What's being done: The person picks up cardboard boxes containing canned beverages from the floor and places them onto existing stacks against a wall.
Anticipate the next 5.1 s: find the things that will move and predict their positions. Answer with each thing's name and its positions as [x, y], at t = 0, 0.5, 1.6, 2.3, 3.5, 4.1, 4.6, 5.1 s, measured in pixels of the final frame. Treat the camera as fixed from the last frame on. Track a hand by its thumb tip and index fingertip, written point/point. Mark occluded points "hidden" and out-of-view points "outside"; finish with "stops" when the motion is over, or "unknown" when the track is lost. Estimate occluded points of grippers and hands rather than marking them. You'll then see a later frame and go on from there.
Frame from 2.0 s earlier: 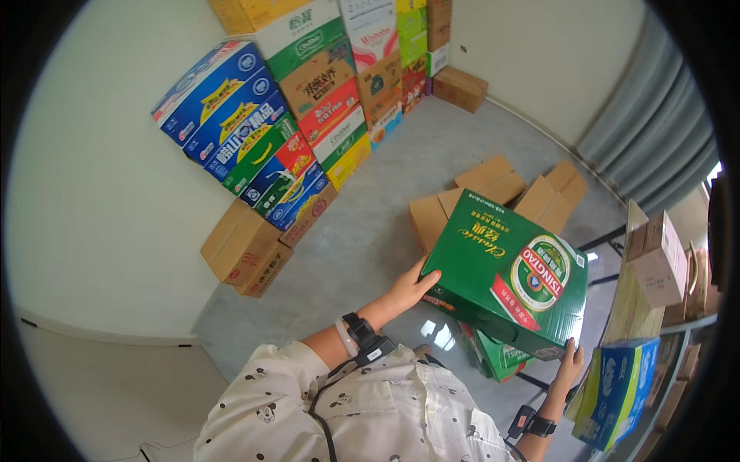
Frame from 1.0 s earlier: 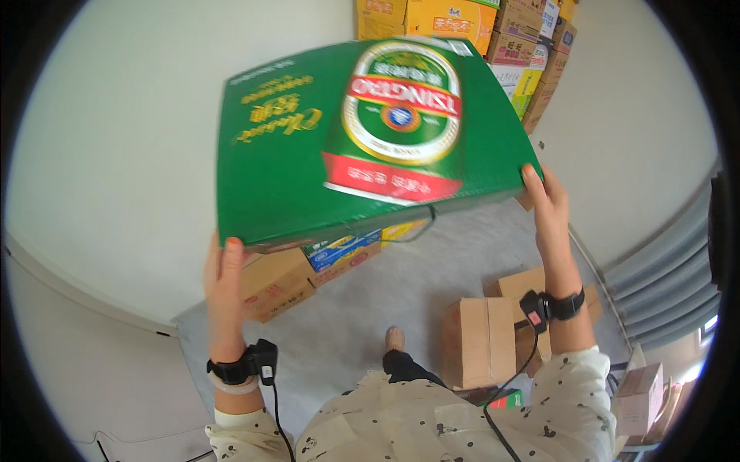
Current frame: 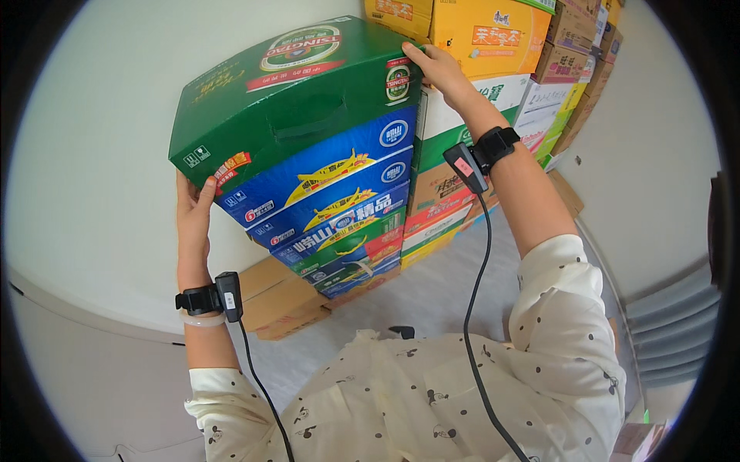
left hand: [212, 176]/[198, 156] [222, 187]/[203, 164] [259, 215]/[238, 195] [253, 269]/[233, 253] [349, 353]/[346, 343] [409, 401]/[408, 391] [437, 457]/[434, 443] outside
right hand: [406, 49]/[413, 60] [405, 56]/[416, 42] [485, 194]/[492, 171] [480, 231]/[481, 218] [484, 413]/[482, 411] [495, 459]/[491, 457] outside outside

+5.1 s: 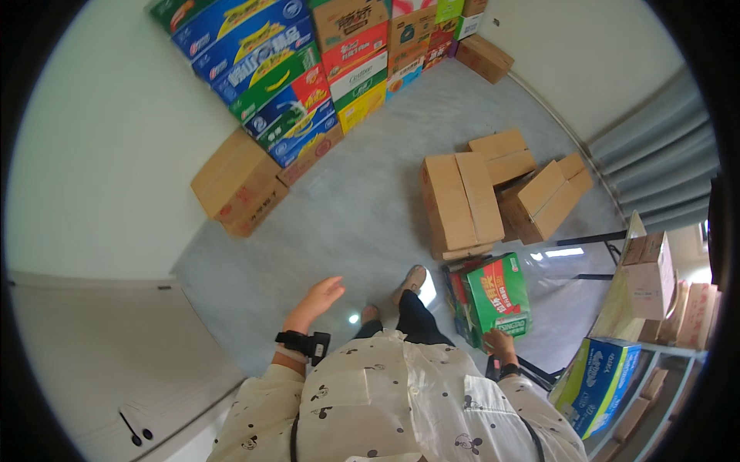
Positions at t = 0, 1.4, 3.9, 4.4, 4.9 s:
left hand: [343, 288]/[341, 278] [374, 381]/[378, 369] unknown
right hand: [491, 333]/[489, 329] [509, 365]/[505, 364] [497, 393]/[493, 392] [496, 384]/[493, 382] [501, 385]/[500, 382]

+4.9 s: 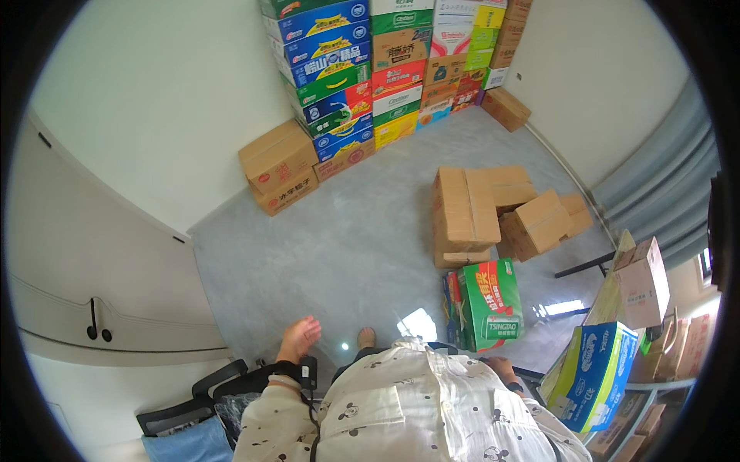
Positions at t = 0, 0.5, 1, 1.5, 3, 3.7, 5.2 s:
left hand: [308, 320]/[313, 317] [299, 338]/[304, 337] [292, 283]/[297, 285] [329, 177]/[332, 181] [416, 56]/[416, 60] [474, 48]/[475, 51] [486, 88]/[481, 85]
right hand: [488, 359]/[487, 358] [470, 336]/[467, 338] [453, 294]/[452, 295] [462, 219]/[458, 226] [489, 112]/[487, 116] [516, 86]/[515, 91] [513, 105]/[514, 110]

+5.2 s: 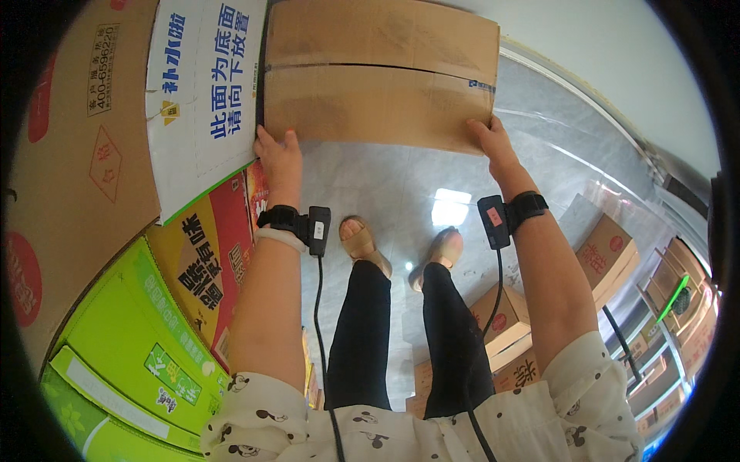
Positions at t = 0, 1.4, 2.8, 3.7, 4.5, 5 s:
brown taped cardboard box with red print: [379, 74] [432, 419] outside [377, 457] [349, 454] [321, 440]
left hand: [286, 131]/[258, 127] outside outside outside outside outside/[330, 458]
right hand: [467, 118]/[472, 111] outside outside outside outside outside/[319, 458]

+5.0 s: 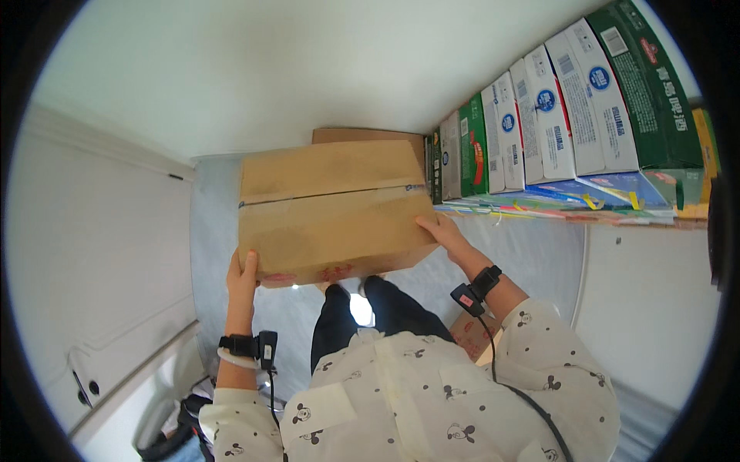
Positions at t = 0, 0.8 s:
brown taped cardboard box with red print: [335, 210] [375, 162]
left hand: [252, 251]/[249, 247] [309, 189]/[302, 183]
right hand: [420, 219]/[418, 215] [433, 199]/[440, 192]

